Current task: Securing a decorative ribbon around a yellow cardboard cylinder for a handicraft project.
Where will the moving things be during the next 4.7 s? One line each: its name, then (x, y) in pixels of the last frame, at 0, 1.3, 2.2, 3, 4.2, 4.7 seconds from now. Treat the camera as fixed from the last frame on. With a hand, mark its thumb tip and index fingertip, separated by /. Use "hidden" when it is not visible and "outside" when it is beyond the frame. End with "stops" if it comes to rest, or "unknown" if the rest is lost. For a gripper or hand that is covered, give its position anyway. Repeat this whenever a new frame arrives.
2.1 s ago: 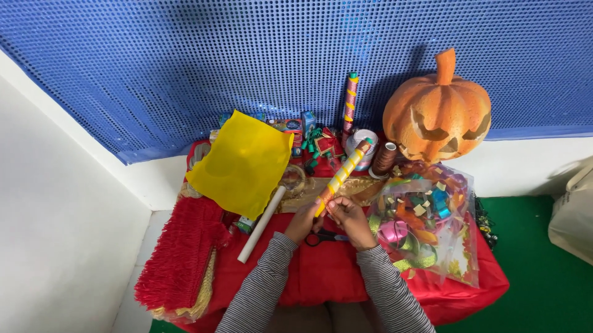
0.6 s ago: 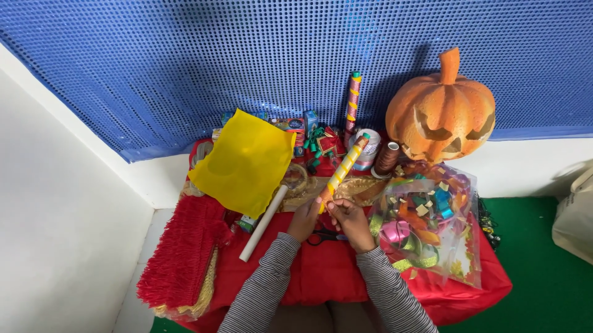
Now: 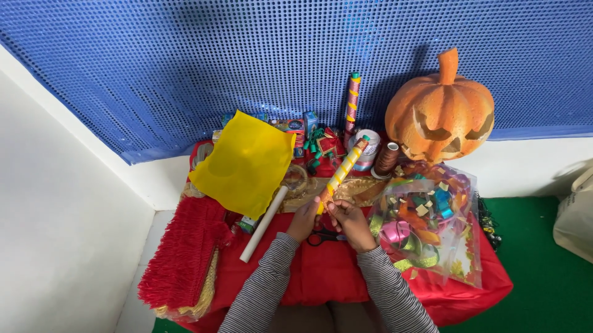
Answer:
yellow ribbon-wrapped cardboard cylinder: (343, 174) (339, 181) (317, 181) (293, 179) (290, 182) (288, 181)
left hand: (318, 198)/(322, 213) (320, 197)/(319, 202) (318, 205)/(312, 204) (304, 197)/(307, 188) (311, 204)/(309, 189) (314, 202)/(310, 190)
right hand: (329, 203)/(327, 209) (322, 209)/(322, 210) (315, 218)/(317, 211) (317, 210)/(320, 209) (319, 207)/(317, 204) (322, 205)/(318, 202)

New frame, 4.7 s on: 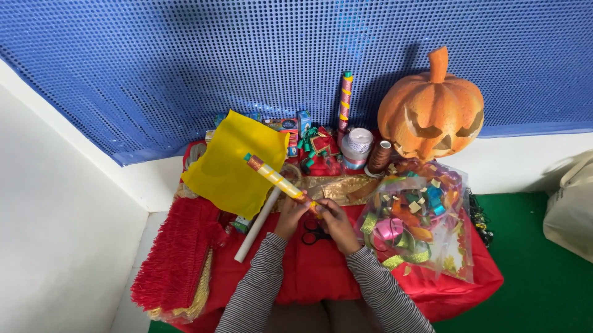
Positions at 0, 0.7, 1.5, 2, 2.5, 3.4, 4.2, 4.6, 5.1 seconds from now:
yellow ribbon-wrapped cardboard cylinder: (283, 182) (285, 191) (288, 195) (286, 192) (277, 193) (271, 195) (277, 192) (283, 192) (285, 192)
clear plastic bag with decorative bits: (421, 221) (421, 221) (421, 221) (421, 221) (421, 221) (417, 220) (411, 222) stops
left hand: (310, 203)/(305, 191) (320, 210)/(313, 199) (322, 211)/(316, 205) (324, 208)/(320, 203) (314, 204)/(310, 200) (310, 202)/(310, 207) (316, 204)/(309, 206) (318, 211)/(312, 211) (321, 211)/(313, 211)
right hand: (317, 206)/(314, 203) (324, 202)/(322, 196) (327, 203)/(323, 197) (329, 204)/(324, 197) (332, 208)/(336, 189) (424, 273)/(420, 269) (441, 203)/(439, 195) (430, 192)/(426, 188) (432, 191)/(431, 187)

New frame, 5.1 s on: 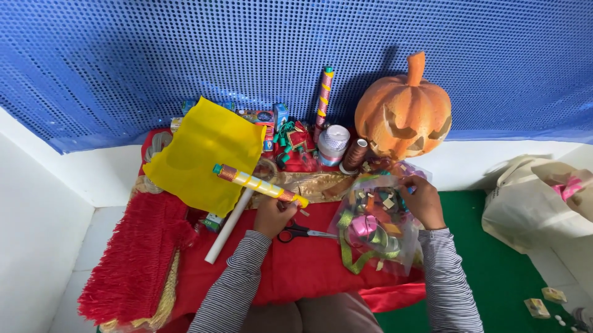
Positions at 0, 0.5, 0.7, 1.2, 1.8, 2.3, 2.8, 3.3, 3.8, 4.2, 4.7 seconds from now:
right hand: (401, 187)/(400, 183) (402, 183)/(404, 179) (396, 184)/(399, 184) (388, 195)/(396, 199) (329, 213)/(328, 215) (313, 201)/(315, 200) (301, 205)/(305, 205) (301, 206)/(304, 207) (302, 205)/(305, 206) (305, 204)/(314, 203) (303, 203)/(304, 200)

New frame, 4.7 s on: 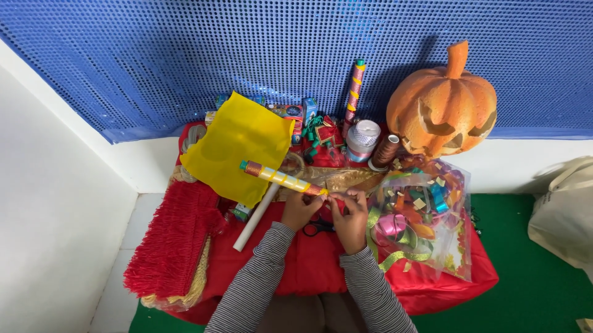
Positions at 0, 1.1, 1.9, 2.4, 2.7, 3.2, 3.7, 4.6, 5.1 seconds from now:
yellow ribbon-wrapped cardboard cylinder: (284, 179) (292, 183) (289, 185) (290, 185) (311, 173) (332, 248) (312, 207) (293, 192) (300, 196)
clear plastic bag with decorative bits: (422, 218) (422, 218) (422, 218) (422, 218) (422, 218) (422, 218) (422, 218) (424, 211) (429, 209)
left hand: (323, 199)/(318, 194) (326, 201)/(325, 194) (330, 204)/(328, 193) (331, 203)/(330, 194) (332, 205)/(330, 189) (324, 220)/(343, 237) (310, 201)/(330, 199) (283, 178)/(307, 172) (299, 180)/(313, 184)
right hand: (331, 197)/(332, 194) (333, 198)/(337, 193) (335, 193)/(329, 196) (340, 194)/(331, 197) (357, 191)/(346, 192) (363, 218)/(365, 233) (414, 217)/(418, 211) (362, 193)/(360, 191) (359, 190)/(353, 190)

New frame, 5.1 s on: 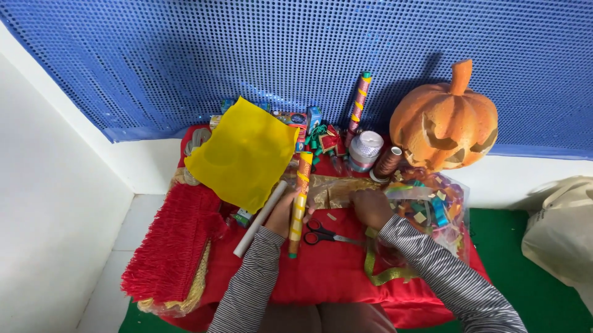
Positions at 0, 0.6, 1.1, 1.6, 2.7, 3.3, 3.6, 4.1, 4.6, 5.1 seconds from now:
yellow ribbon-wrapped cardboard cylinder: (299, 203) (315, 190) (327, 206) (329, 210) (325, 217) (338, 231) (337, 233) (334, 240) stops
left hand: (299, 188)/(313, 192) (314, 196)/(308, 183) (329, 213)/(324, 200) (332, 216)/(327, 203) (333, 222)/(331, 211) (346, 238)/(343, 208) (346, 242)/(344, 210) (349, 245)/(347, 212) (346, 237)/(347, 210) (353, 252)/(358, 216)
right hand: (358, 201)/(352, 200) (392, 212)/(389, 202) (372, 224)/(376, 204) (362, 224)/(357, 202) (383, 224)/(398, 200) (380, 225)/(401, 198) (372, 225)/(392, 198) (365, 225)/(386, 196) stops

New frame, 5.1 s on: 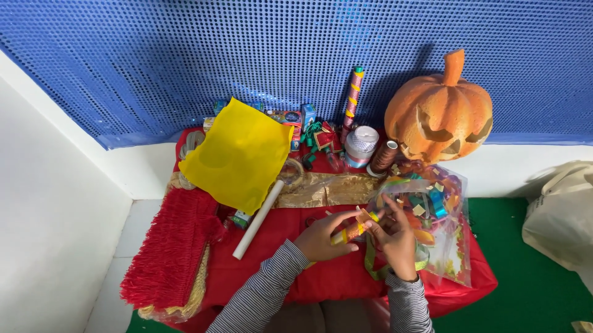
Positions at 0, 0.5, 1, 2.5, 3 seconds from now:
left hand: (356, 250)/(359, 212) (352, 241)/(359, 214) (350, 240)/(358, 212) stops

